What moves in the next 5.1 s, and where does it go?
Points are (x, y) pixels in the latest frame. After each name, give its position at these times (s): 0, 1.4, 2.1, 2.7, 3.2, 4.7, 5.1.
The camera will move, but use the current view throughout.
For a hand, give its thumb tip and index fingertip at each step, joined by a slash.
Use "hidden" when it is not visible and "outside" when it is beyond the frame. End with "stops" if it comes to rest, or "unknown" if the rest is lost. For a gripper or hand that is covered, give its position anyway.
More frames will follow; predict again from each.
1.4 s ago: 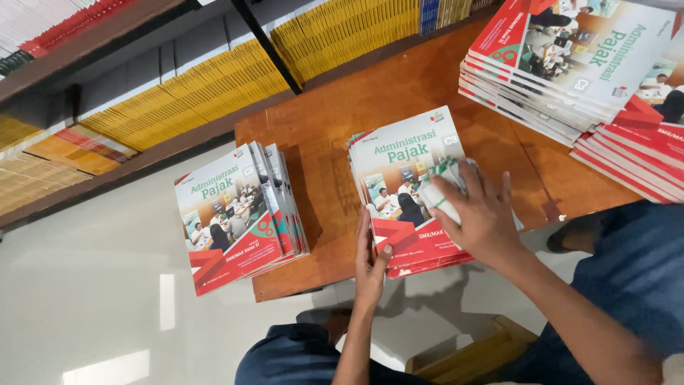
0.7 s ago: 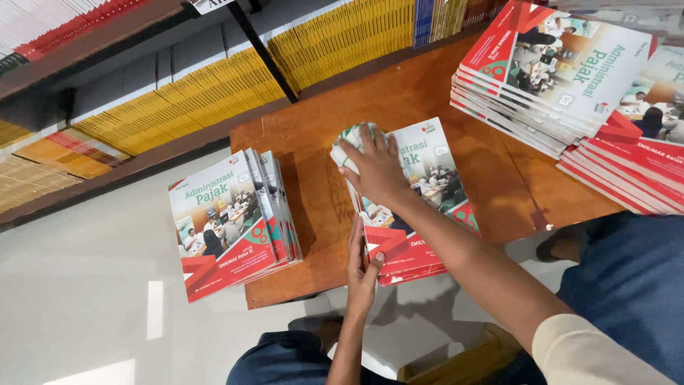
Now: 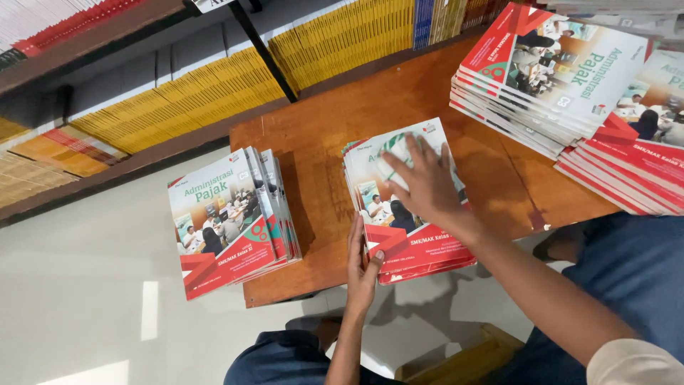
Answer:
white cloth with green stripes: (404, 159) (427, 208) (397, 138) (380, 242) (447, 178) (383, 196) (386, 154)
Administrasi Pajak textbook: (409, 197) (409, 197) (409, 197) (409, 197) (409, 197) (386, 215) (393, 215)
left hand: (380, 252)/(360, 217) (374, 249)/(361, 217) (374, 248)/(362, 218) (340, 253)/(343, 214) (465, 277)/(431, 210) (336, 249)/(330, 241) (337, 263)/(343, 242)
right hand: (389, 182)/(383, 154) (415, 231)/(410, 202) (380, 157)/(379, 131) (374, 274)/(359, 243) (433, 198)/(432, 166) (372, 217)/(367, 189) (368, 171)/(370, 144)

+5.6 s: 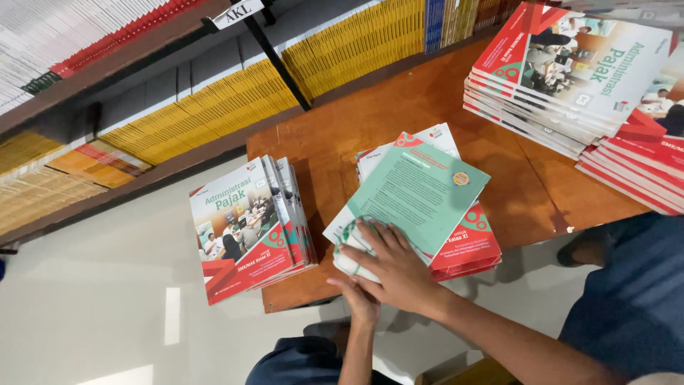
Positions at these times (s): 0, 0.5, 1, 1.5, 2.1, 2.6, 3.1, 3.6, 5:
white cloth with green stripes: (359, 247) (438, 171) (367, 176) (424, 147) (390, 173) (348, 206) (439, 169) (442, 195) (427, 188)
Administrasi Pajak textbook: (407, 212) (405, 216) (405, 215) (405, 213) (405, 212) (404, 212) (408, 211) (408, 212) (364, 186)
left hand: (330, 280)/(356, 243) (382, 258)/(346, 241) (381, 258)/(346, 240) (382, 256)/(347, 238) (380, 256)/(345, 239) (351, 264)/(351, 242) (381, 274)/(343, 232) (414, 281)/(416, 256) (331, 231)/(319, 216)
right hand: (353, 276)/(342, 247) (426, 189)/(425, 163) (359, 197)/(352, 170) (409, 165)/(410, 137) (381, 195)/(377, 167) (338, 227)/(333, 198) (427, 189)/(427, 160) (427, 211)/(431, 180) (442, 203)/(442, 161)

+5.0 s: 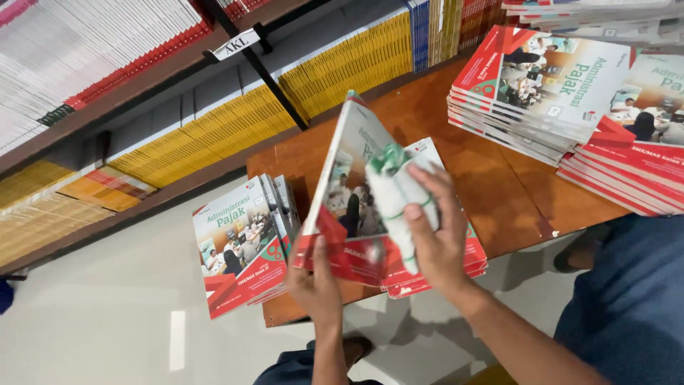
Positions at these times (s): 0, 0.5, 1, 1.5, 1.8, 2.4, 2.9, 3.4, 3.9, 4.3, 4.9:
white cloth with green stripes: (400, 196) (368, 266) (366, 177) (379, 222) (388, 229) (418, 183) (418, 185) (421, 166) (359, 200) (413, 238) (359, 179)
Administrasi Pajak textbook: (351, 198) (402, 226) (405, 230) (403, 232) (396, 236) (333, 264) (228, 261) (238, 245) stops
left hand: (319, 240)/(309, 227) (320, 260)/(356, 253) (354, 260)/(361, 265) (354, 264)/(363, 269) (365, 284)/(363, 278) (298, 321)/(292, 308) (205, 318)/(194, 325) (198, 302)/(202, 298) (216, 311)/(185, 324) (371, 255)/(347, 234) (387, 241)/(363, 224)
right hand: (412, 208)/(413, 170) (363, 285)/(350, 262) (358, 193)/(353, 170) (374, 248)/(366, 216) (380, 254)/(373, 223) (405, 203)/(406, 175) (407, 205)/(408, 177) (404, 183)/(406, 159) (352, 222)/(348, 197) (404, 260)/(398, 231) (349, 198)/(347, 173)

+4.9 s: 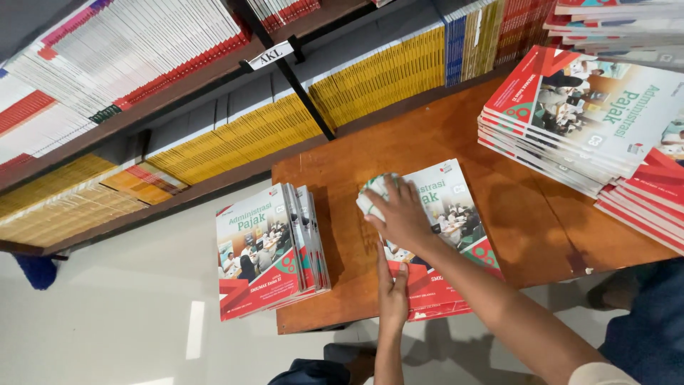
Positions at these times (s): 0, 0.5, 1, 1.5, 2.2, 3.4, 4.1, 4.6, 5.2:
white cloth with green stripes: (378, 197) (443, 182) (432, 221) (379, 199) (462, 224) (452, 206) (440, 180) (378, 229) (387, 204)
left hand: (402, 263)/(379, 242) (392, 263)/(380, 245) (395, 263)/(380, 245) (370, 268)/(380, 244) (405, 264)/(377, 242) (386, 262)/(379, 244) (395, 263)/(379, 243) (354, 273)/(379, 251) (392, 265)/(378, 247)
right hand: (367, 215)/(367, 190) (422, 200)/(424, 174) (422, 243)/(418, 214) (371, 219)/(367, 194) (450, 245)/(451, 214) (437, 228)/(439, 197) (422, 196)/(424, 170) (374, 252)/(365, 223) (382, 222)/(375, 197)

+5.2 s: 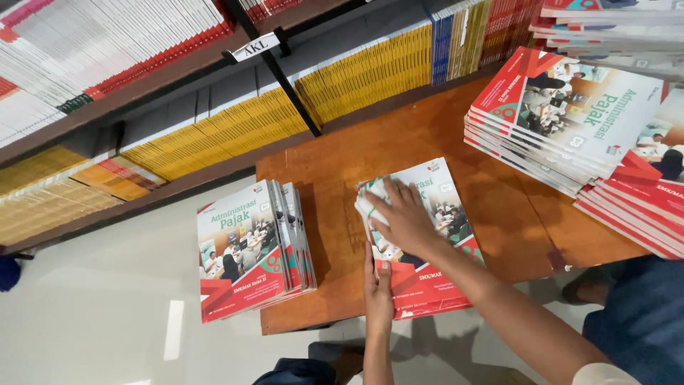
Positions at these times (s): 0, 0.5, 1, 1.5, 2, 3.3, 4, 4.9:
white cloth with green stripes: (377, 201) (440, 207) (400, 229) (372, 190) (387, 268) (427, 188) (398, 266) (392, 178)
left hand: (383, 262)/(368, 244) (382, 260)/(368, 240) (373, 259)/(367, 240) (375, 259)/(367, 242) (345, 277)/(368, 243) (387, 262)/(368, 242) (362, 263)/(369, 241) (390, 263)/(368, 242)
right hand: (372, 219)/(366, 194) (430, 231)/(426, 201) (393, 249)/(384, 222) (364, 208)/(359, 184) (383, 289)/(373, 261) (414, 209)/(414, 181) (400, 293)/(386, 266) (384, 196)/(381, 169)

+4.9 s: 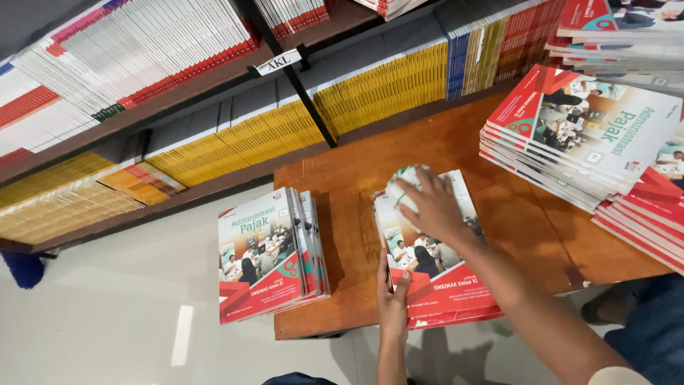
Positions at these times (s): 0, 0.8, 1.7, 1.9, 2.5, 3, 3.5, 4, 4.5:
white cloth with green stripes: (408, 188) (410, 274) (387, 243) (412, 282) (409, 221) (405, 183) (395, 264) (412, 190) (439, 254)
left hand: (405, 271)/(383, 250) (366, 274)/(384, 250) (353, 279)/(381, 251) (367, 273)/(377, 252) (405, 272)/(383, 248) (401, 267)/(381, 247) (339, 255)/(369, 247) (401, 273)/(382, 251) (397, 267)/(382, 245)
right hand: (399, 206)/(397, 180) (402, 301)/(395, 269) (382, 266)/(374, 237) (406, 311)/(397, 278) (399, 243)/(395, 214) (392, 204)/(390, 179) (393, 292)/(381, 261) (403, 207)/(397, 182) (426, 275)/(417, 247)

